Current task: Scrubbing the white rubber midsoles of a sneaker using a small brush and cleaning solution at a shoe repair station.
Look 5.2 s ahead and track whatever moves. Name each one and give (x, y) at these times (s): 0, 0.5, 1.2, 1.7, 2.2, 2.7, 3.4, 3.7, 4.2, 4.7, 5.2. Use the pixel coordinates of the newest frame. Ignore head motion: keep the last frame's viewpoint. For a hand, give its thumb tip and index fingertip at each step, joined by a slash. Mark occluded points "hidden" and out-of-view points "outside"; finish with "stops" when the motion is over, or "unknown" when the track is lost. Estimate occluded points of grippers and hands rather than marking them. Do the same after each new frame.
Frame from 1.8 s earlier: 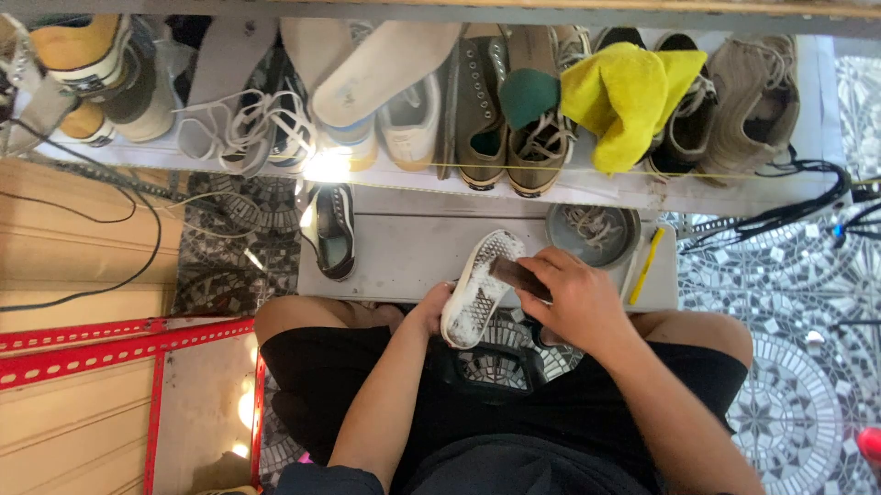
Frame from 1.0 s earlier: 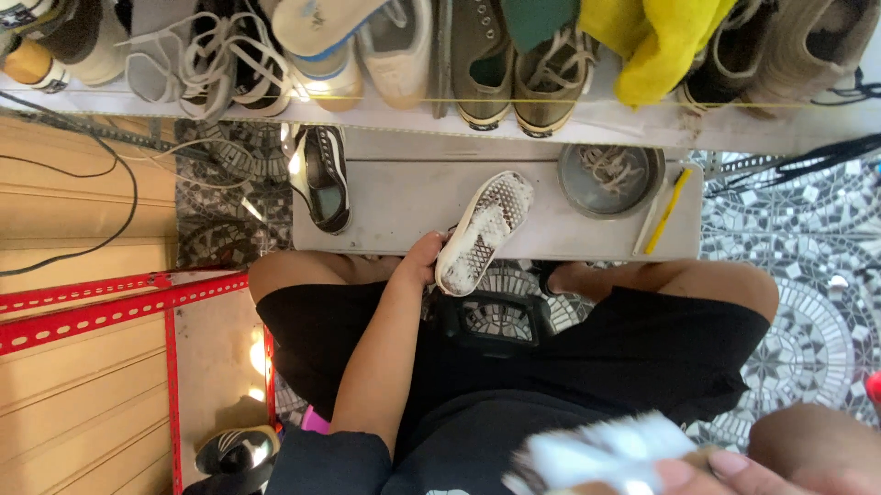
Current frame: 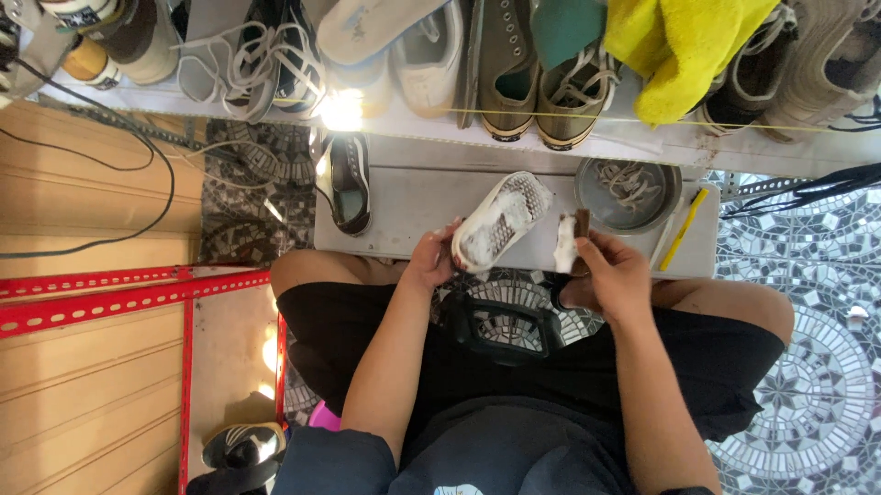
black sneaker with white sole: (500, 223) (487, 223) (482, 221) (480, 222) (477, 224) (475, 227) (486, 226) (490, 221) (494, 221) (498, 220) (491, 224)
small brown brush with white bristles: (571, 242) (539, 226) (524, 208) (518, 207) (526, 206) (519, 207) (485, 229) (477, 225) (483, 226) (448, 251) (511, 201)
left hand: (456, 221)/(473, 225) (447, 213)/(460, 221) (453, 214)/(468, 223) (447, 219)/(460, 228) (444, 223)/(455, 231) (443, 224)/(453, 234) (447, 222)/(455, 235) (452, 224)/(461, 231) stops
right hand: (576, 242)/(581, 236) (547, 221)/(558, 215) (519, 210)/(532, 196) (509, 216)/(518, 203) (520, 211)/(531, 196) (514, 211)/(525, 193) (480, 233)/(487, 216) (467, 234)/(481, 218) (472, 232)/(486, 214) (448, 251)/(454, 230) (490, 214)/(508, 206)

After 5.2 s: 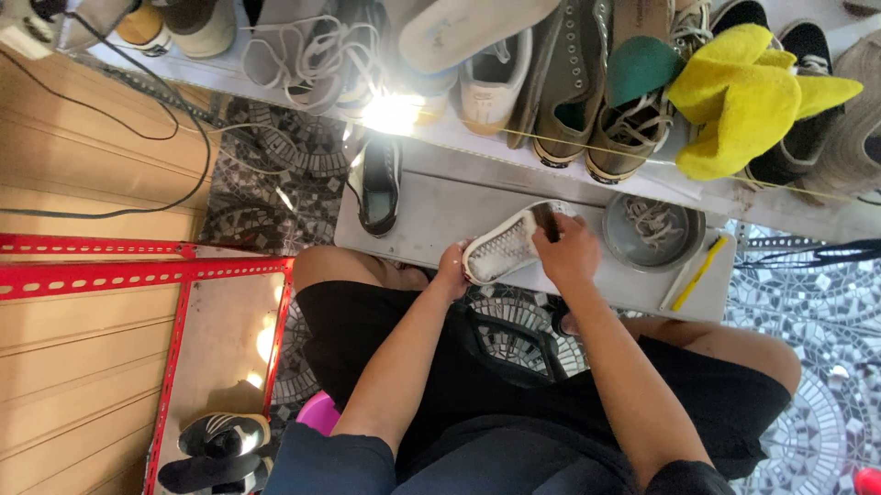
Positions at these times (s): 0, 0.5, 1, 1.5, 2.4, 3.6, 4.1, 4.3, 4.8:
small brown brush with white bristles: (546, 224) (518, 257) (548, 228) (549, 229) (554, 230) (567, 215) (530, 241) stops
right hand: (525, 234)/(542, 228) (521, 255)/(535, 247) (534, 239)/(547, 221) (551, 227)/(557, 219) (542, 234)/(558, 222) (552, 224)/(565, 218) (530, 240)/(543, 231) (523, 247)/(531, 237) (525, 244)/(540, 235)

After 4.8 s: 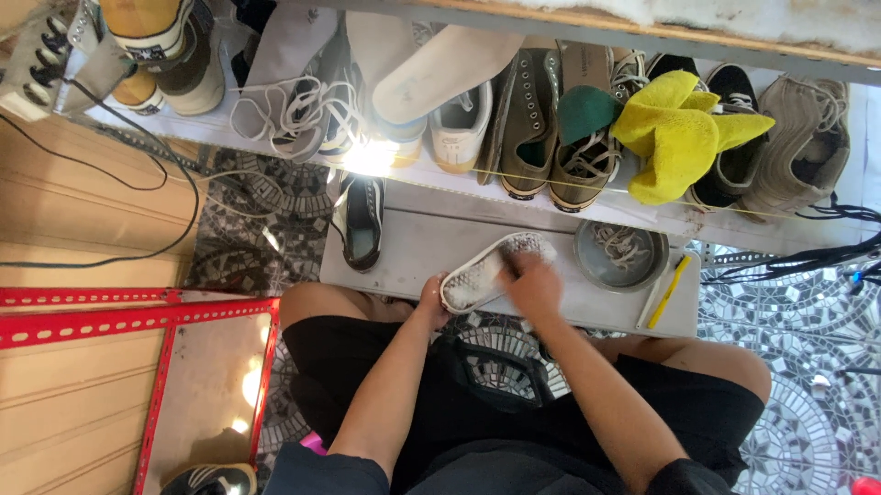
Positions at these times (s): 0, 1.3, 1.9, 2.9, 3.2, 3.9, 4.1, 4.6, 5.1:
small brown brush with white bristles: (509, 264) (542, 237) (536, 253) (537, 241) (535, 237) (522, 260) (540, 247) (490, 274) (541, 254)
right hand: (500, 267)/(514, 258) (523, 242)/(538, 248) (522, 260)/(537, 253) (522, 250)/(539, 253) (517, 245)/(535, 244) (510, 262)/(524, 256) (527, 253)/(540, 244) (488, 275)/(497, 262) (522, 261)/(538, 261)

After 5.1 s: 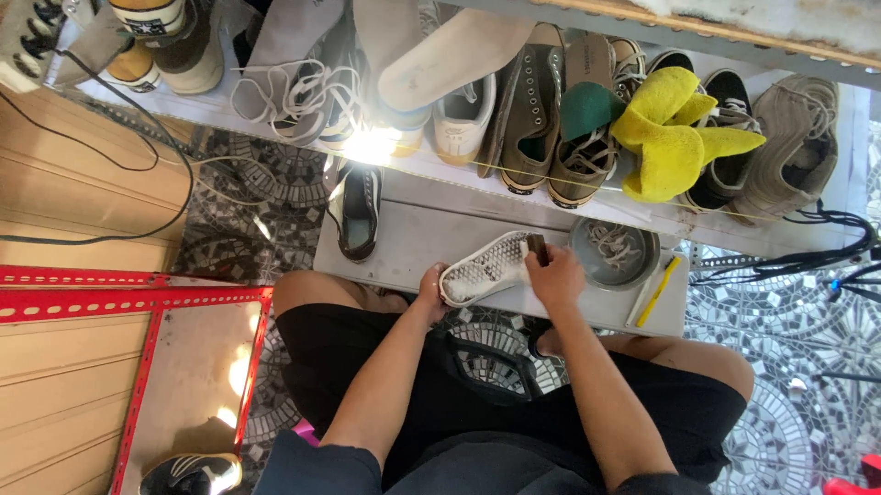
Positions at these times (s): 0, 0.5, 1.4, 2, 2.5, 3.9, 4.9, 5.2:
small brown brush with white bristles: (538, 252) (482, 266) (514, 265) (529, 248) (516, 258) (545, 245) (554, 259) (563, 263)
left hand: (453, 268)/(463, 277) (454, 270)/(463, 279) (450, 269)/(457, 276) (450, 269)/(457, 277) (449, 269)/(456, 277) (451, 267)/(461, 274) (461, 264)/(466, 271) (475, 267)/(470, 275)
right hand: (520, 258)/(535, 259) (482, 266)/(492, 256) (506, 267)/(520, 259) (514, 253)/(529, 246) (509, 259)/(527, 252) (535, 251)/(556, 237) (550, 272)/(568, 265) (566, 263)/(580, 255)

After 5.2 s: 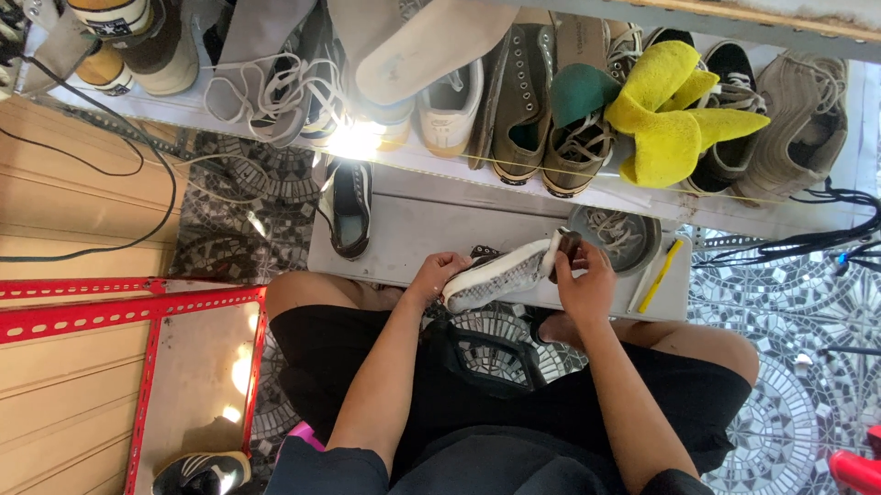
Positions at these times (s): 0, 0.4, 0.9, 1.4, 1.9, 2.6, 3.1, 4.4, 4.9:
small brown brush with white bristles: (560, 253) (522, 269) (525, 266) (526, 271) (567, 280) (568, 277) (594, 260) (515, 293) (532, 269)
left hand: (471, 259)/(466, 268) (478, 269)/(462, 282) (480, 264)/(468, 283) (483, 269)/(468, 288) (473, 262)/(462, 280) (521, 276)/(493, 276) (506, 267)/(484, 272) (491, 258)/(478, 278) (483, 246)/(471, 252)
right hand: (563, 253)/(577, 244) (519, 271)/(531, 255) (511, 272)/(525, 262) (509, 277)/(526, 276) (572, 267)/(583, 263) (578, 264)/(583, 264) (606, 257)/(603, 256) (512, 294)/(525, 275) (509, 285)/(525, 266)

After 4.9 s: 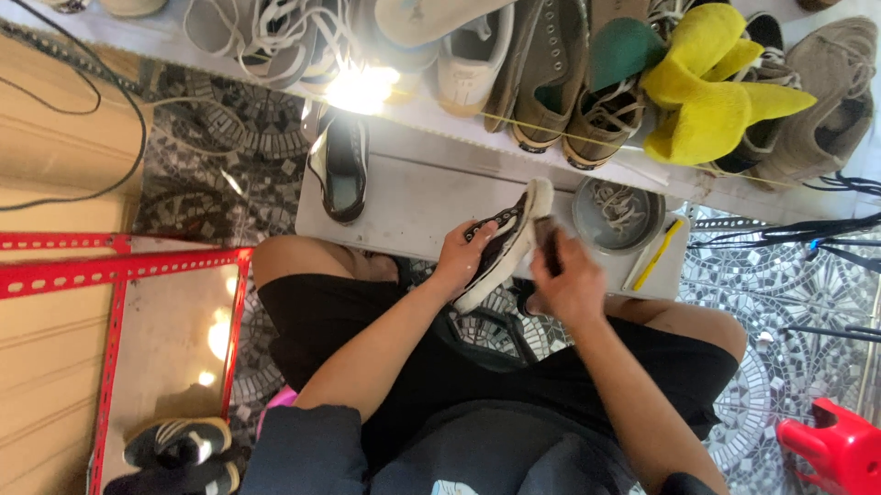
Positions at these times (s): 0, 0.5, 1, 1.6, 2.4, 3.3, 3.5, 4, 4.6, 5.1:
black sneaker with white sole: (501, 247) (501, 247) (504, 252) (505, 259) (503, 256) (505, 252) (506, 260) (494, 248) (488, 225) (490, 225)
small brown brush with white bristles: (546, 246) (495, 295) (537, 258) (536, 268) (550, 239) (497, 308) (544, 252) (559, 266) (551, 261) (548, 260)
left hand: (498, 220)/(479, 225) (490, 219)/(486, 226) (492, 224)/(494, 226) (497, 234)/(499, 235) (490, 231)/(490, 229) (494, 236)/(494, 231) (505, 233)/(503, 229) (484, 226)/(492, 231) (497, 241)/(484, 231) (488, 279)/(474, 259)
right hand: (522, 262)/(540, 243) (497, 296)/(505, 276) (526, 274)/(540, 252) (528, 274)/(538, 252) (535, 261)/(548, 238) (501, 308)/(508, 291) (531, 266)/(543, 249) (568, 265)/(575, 258) (560, 261)/(555, 260) (558, 259)/(553, 259)

